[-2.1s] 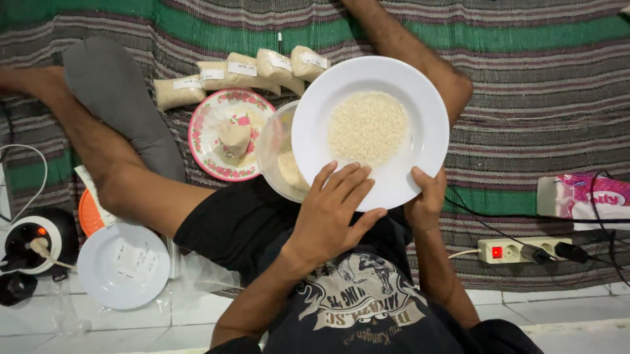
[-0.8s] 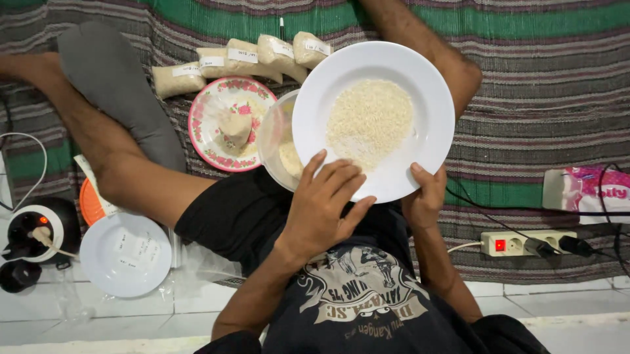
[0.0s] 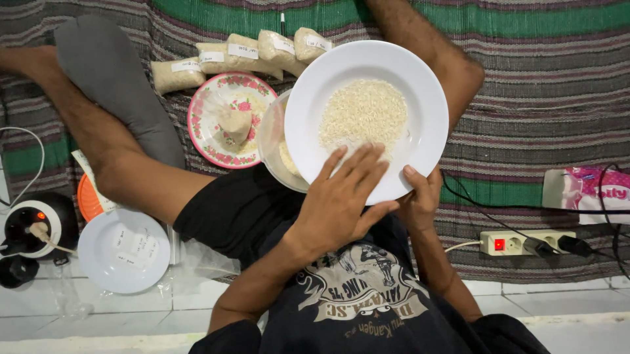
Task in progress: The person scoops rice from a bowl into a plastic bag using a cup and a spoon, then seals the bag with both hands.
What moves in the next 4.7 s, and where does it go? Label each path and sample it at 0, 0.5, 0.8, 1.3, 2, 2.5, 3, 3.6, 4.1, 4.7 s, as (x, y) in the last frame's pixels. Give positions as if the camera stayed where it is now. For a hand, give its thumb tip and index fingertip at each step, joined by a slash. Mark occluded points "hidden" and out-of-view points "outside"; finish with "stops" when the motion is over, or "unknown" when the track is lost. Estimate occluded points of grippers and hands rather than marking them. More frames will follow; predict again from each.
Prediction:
white plate with rice: (366, 122) (364, 123) (365, 124) (361, 128) (359, 129) (357, 136) (396, 113) (370, 124) (365, 133) (347, 160)
left hand: (399, 207)/(388, 162) (397, 208)/(382, 164) (388, 202)/(376, 168) (354, 147)/(353, 142) (353, 146)/(352, 142) (353, 146)/(351, 144) (204, 140)/(206, 145) (221, 142)/(218, 145) (219, 164)/(234, 169) (289, 170)/(304, 153)
right hand: (407, 169)/(412, 150) (406, 170)/(409, 153) (407, 172)/(410, 152) (405, 173)/(406, 155) (403, 173)/(404, 154) (400, 174)/(404, 156) (421, 158)/(428, 133) (405, 165)/(412, 144) (413, 168)/(410, 146) (426, 176)/(406, 169)

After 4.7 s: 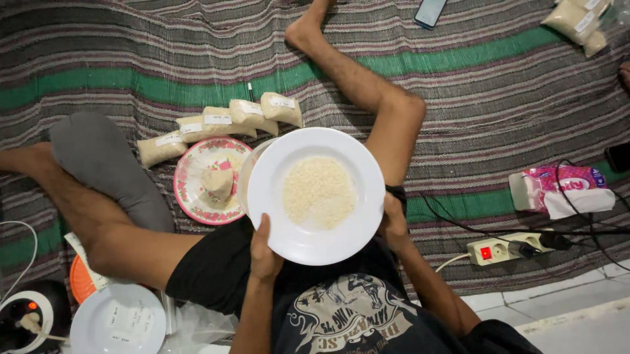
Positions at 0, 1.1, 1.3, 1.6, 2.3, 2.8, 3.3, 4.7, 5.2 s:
white plate with rice: (316, 196) (301, 191) (301, 189) (299, 190) (297, 191) (297, 189) (296, 191) (276, 182) (276, 184)
left hand: (266, 214)/(278, 196) (254, 208)/(273, 190) (255, 209)/(272, 191) (254, 207)/(272, 190) (252, 212)/(266, 192) (250, 208)/(271, 191) (242, 206)/(265, 192) (225, 197)/(249, 187) (214, 206)/(238, 183)
right hand: (387, 197)/(369, 194) (403, 219)/(403, 197) (402, 226)/(404, 201) (406, 229)/(404, 200) (398, 226)/(404, 200) (409, 222)/(404, 200) (412, 224)/(411, 211) (421, 207)/(428, 214) (375, 290)/(349, 293)

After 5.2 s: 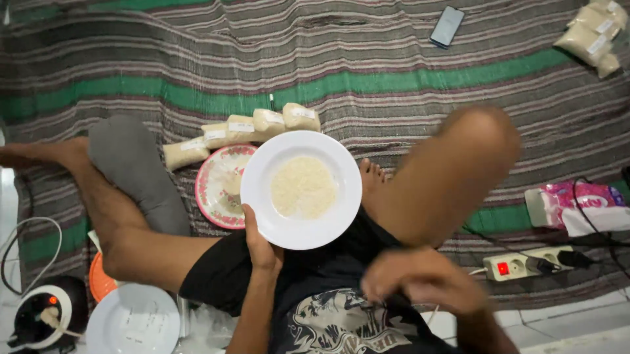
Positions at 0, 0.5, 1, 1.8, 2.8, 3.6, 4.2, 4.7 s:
white plate with rice: (301, 190) (316, 184) (332, 172) (339, 172) (343, 173) (339, 181) (336, 185) (336, 186)
left hand: (244, 208)/(265, 187) (244, 199)/(264, 174) (328, 220)/(316, 193) (356, 226)/(339, 199) (336, 212)/(341, 200) (347, 217)/(357, 200) (348, 224)/(363, 204) (354, 232)/(372, 197)
right hand: (410, 288)/(382, 292) (378, 188)/(357, 169) (389, 181)/(362, 169) (396, 192)/(372, 174) (381, 219)/(366, 199) (380, 223)/(363, 196) (379, 221)/(361, 201) (380, 223)/(365, 197)

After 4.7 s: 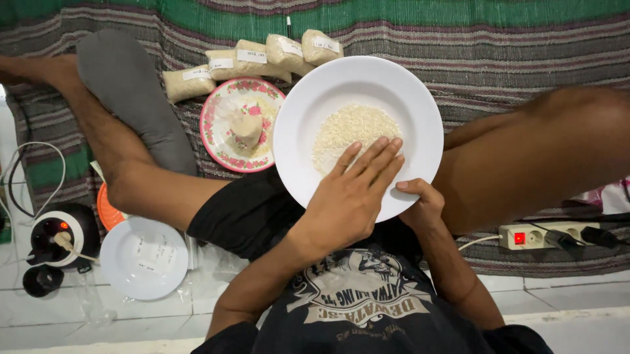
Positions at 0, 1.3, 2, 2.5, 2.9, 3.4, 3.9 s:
left hand: (377, 197)/(404, 159) (368, 198)/(354, 165) (351, 152)/(349, 150) (342, 158)/(346, 149) (348, 150)/(345, 148) (356, 150)/(346, 149) (349, 146)/(344, 144)
right hand: (404, 187)/(389, 155) (415, 172)/(396, 147) (409, 176)/(391, 152) (414, 181)/(399, 160) (407, 177)/(393, 149) stops

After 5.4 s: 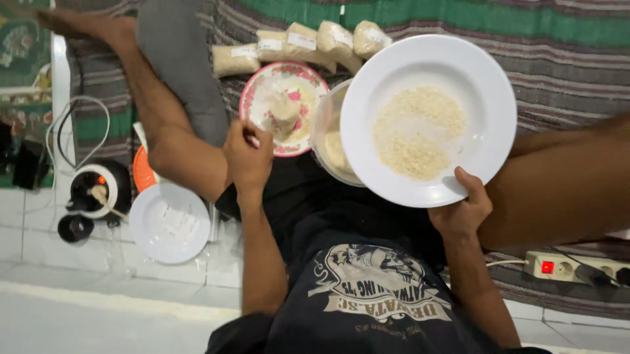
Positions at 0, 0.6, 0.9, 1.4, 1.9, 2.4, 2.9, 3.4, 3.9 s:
white plate with rice: (428, 121) (417, 122) (414, 129) (413, 130) (413, 130) (407, 132) (409, 132) (411, 132) (412, 127)
left hand: (264, 129)/(255, 129) (270, 124)/(266, 115) (400, 139)/(399, 136) (412, 139)/(405, 139) (409, 136)/(400, 136) (394, 134)/(394, 132) (400, 143)/(393, 142) (394, 140)/(388, 134) (277, 139)/(271, 137)
right hand: (464, 171)/(451, 137) (462, 173)/(446, 141) (457, 176)/(440, 148) (451, 179)/(436, 151) (449, 178)/(431, 155) (448, 181)/(434, 157) (449, 180)/(432, 154) (451, 178)/(436, 150) (453, 173)/(439, 142)

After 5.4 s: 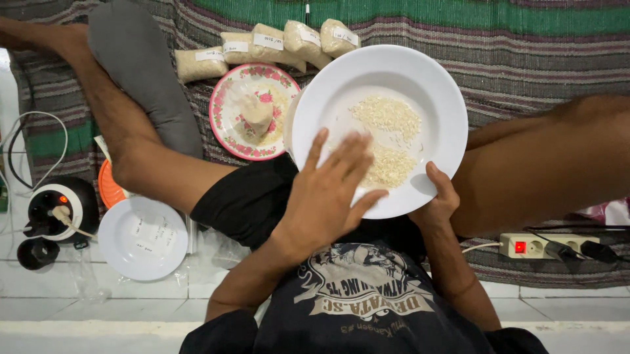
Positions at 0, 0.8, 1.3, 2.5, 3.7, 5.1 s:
left hand: (385, 188)/(369, 149) (400, 194)/(386, 128) (404, 186)/(384, 115) (398, 221)/(396, 162) (403, 196)/(390, 129) (390, 212)/(379, 149)
right hand: (432, 168)/(418, 142) (431, 169)/(415, 140) (430, 169)/(415, 146) (454, 158)/(414, 132) stops

